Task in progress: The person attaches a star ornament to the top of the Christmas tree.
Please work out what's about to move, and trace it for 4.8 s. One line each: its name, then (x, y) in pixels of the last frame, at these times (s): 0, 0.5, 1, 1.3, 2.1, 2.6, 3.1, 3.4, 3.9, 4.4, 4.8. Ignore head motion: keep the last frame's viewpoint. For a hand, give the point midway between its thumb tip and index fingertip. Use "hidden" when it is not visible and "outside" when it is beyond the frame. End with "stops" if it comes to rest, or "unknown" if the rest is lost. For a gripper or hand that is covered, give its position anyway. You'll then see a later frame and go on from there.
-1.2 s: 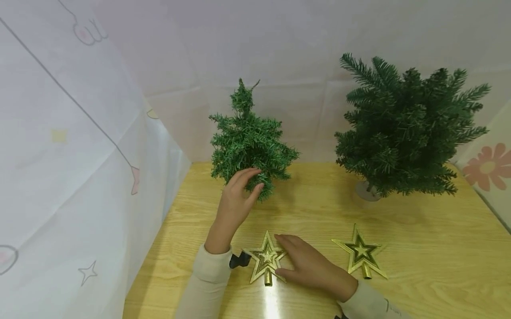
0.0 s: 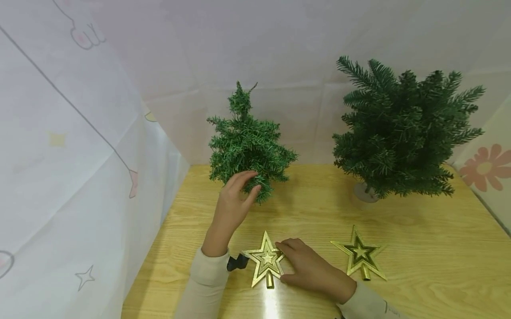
gold star tree topper: (267, 259) (271, 256) (272, 253) (272, 254) (270, 257) (270, 255) (271, 249) (271, 246) (273, 241) (276, 240) (278, 238)
right hand: (271, 260) (273, 257) (275, 255) (275, 256) (272, 256) (271, 256) (272, 251) (273, 247) (276, 244) (280, 242) (283, 240)

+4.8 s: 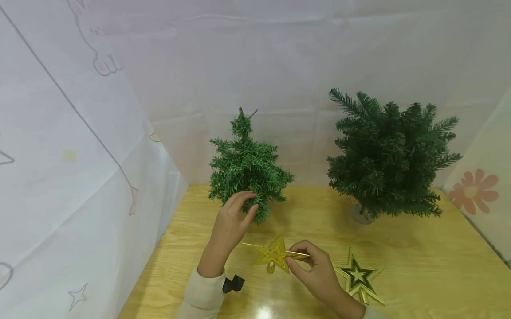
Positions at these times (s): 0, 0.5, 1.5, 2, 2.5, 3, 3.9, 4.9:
gold star tree topper: (275, 253) (278, 250) (282, 241) (278, 232) (276, 224) (275, 214) (273, 194) (276, 174)
right hand: (281, 256) (283, 254) (288, 246) (284, 239) (282, 229) (282, 222) (283, 201) (285, 181)

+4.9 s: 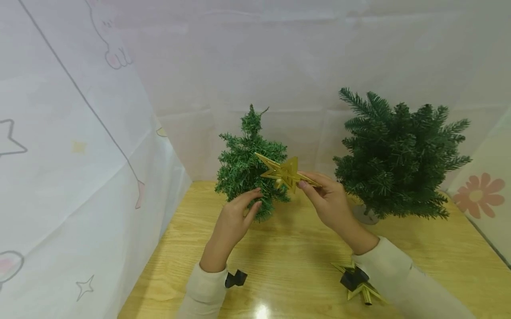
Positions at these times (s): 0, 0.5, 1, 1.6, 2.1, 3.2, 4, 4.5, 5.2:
gold star tree topper: (284, 172) (282, 171) (279, 168) (272, 159) (269, 157) (266, 148) (264, 135) (263, 129) (259, 116)
right hand: (293, 179) (290, 177) (287, 175) (280, 165) (277, 161) (274, 150) (272, 136) (272, 130) (267, 118)

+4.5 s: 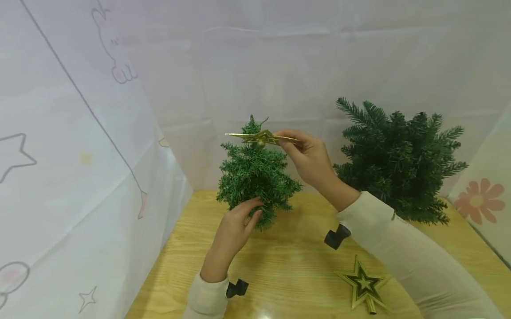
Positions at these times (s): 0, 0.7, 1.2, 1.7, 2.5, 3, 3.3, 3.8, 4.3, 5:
gold star tree topper: (263, 137) (259, 125) (257, 119) (256, 114) (254, 108) (254, 102) (255, 99) stops
right hand: (271, 138) (267, 126) (267, 121) (265, 117) (263, 111) (262, 105) (263, 103) (265, 102) (264, 98) (260, 95)

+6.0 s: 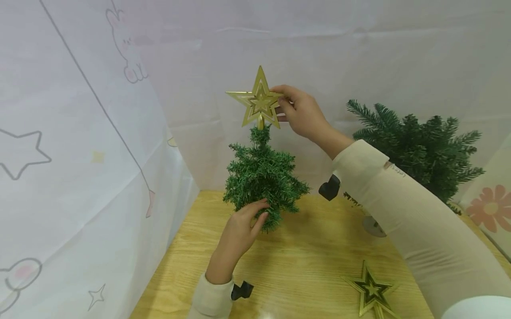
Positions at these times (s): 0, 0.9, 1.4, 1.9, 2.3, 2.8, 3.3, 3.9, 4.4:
left hand: (262, 211) (262, 210) (263, 209) (263, 210) (263, 209) (261, 209) (262, 208) (266, 209) (271, 202)
right hand: (266, 96) (264, 93) (264, 93) (265, 94) (267, 93) (268, 90) (272, 93) (290, 91) (298, 107)

